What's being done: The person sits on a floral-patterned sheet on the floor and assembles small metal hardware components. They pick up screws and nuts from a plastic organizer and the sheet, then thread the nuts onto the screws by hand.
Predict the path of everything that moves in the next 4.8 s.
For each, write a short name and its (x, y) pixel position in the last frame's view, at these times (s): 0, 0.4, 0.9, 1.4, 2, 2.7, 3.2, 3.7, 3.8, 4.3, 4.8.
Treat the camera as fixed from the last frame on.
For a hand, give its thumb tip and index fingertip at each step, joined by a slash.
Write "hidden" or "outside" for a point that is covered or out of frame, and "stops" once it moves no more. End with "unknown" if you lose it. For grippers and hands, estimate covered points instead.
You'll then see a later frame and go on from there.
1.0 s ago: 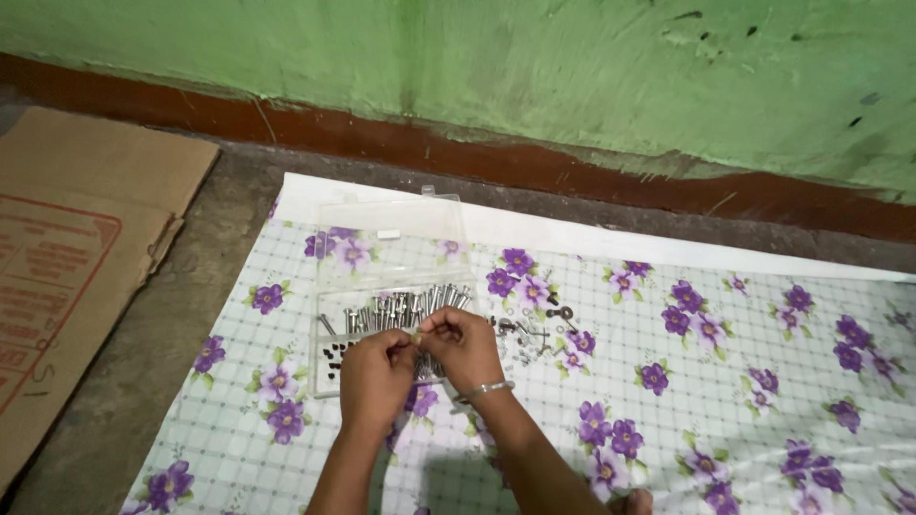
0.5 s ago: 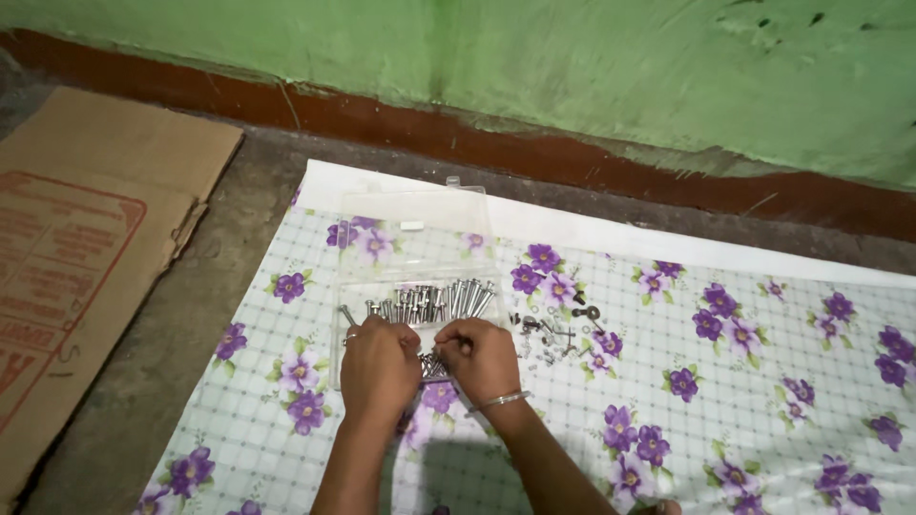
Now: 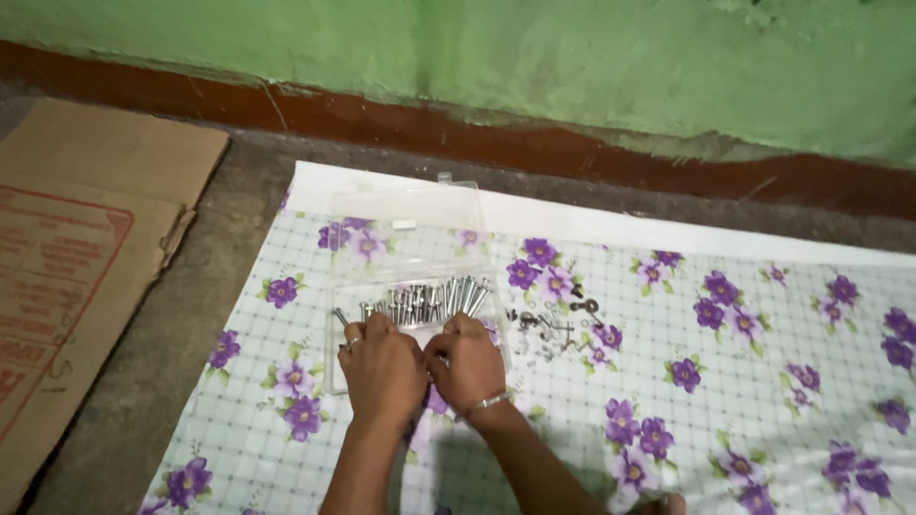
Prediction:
small metal screw: hidden hidden hidden hidden (467, 302) (442, 305) (444, 302) (446, 299) (448, 299) (451, 302) (459, 333)
left hand: (411, 344)/(411, 356) (487, 340)/(482, 324) (542, 331)/(542, 323) (525, 316)/(526, 309) (471, 321)/(468, 314) (445, 317)/(439, 311) (444, 319)/(441, 310) (448, 315)/(440, 313) (448, 316)/(441, 311) (447, 318)/(441, 315) (451, 341)/(450, 335)
right hand: (429, 358)/(430, 357) (493, 320)/(488, 312) (564, 329)/(560, 327) (539, 312)/(540, 312) (480, 312)/(476, 299) (454, 313)/(454, 304) (451, 308)/(453, 302) (453, 307)/(454, 301) (452, 307)/(453, 299) (459, 307)/(456, 292) (470, 330)/(470, 322)

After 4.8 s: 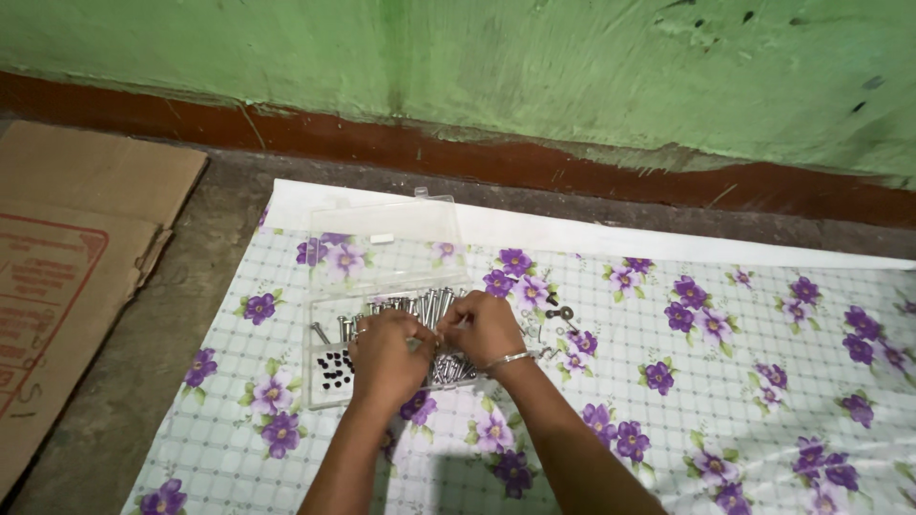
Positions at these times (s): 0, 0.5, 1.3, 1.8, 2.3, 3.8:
left hand: (429, 345)/(428, 340) (424, 368)/(439, 361) (435, 359)/(434, 349) (497, 354)/(498, 335) (499, 324)/(499, 324) (436, 312)/(431, 304)
right hand: (447, 335)/(447, 327) (451, 348)/(454, 350) (451, 345)/(453, 348) (521, 315)/(515, 309) (511, 314)/(510, 310) (456, 297)/(451, 289)

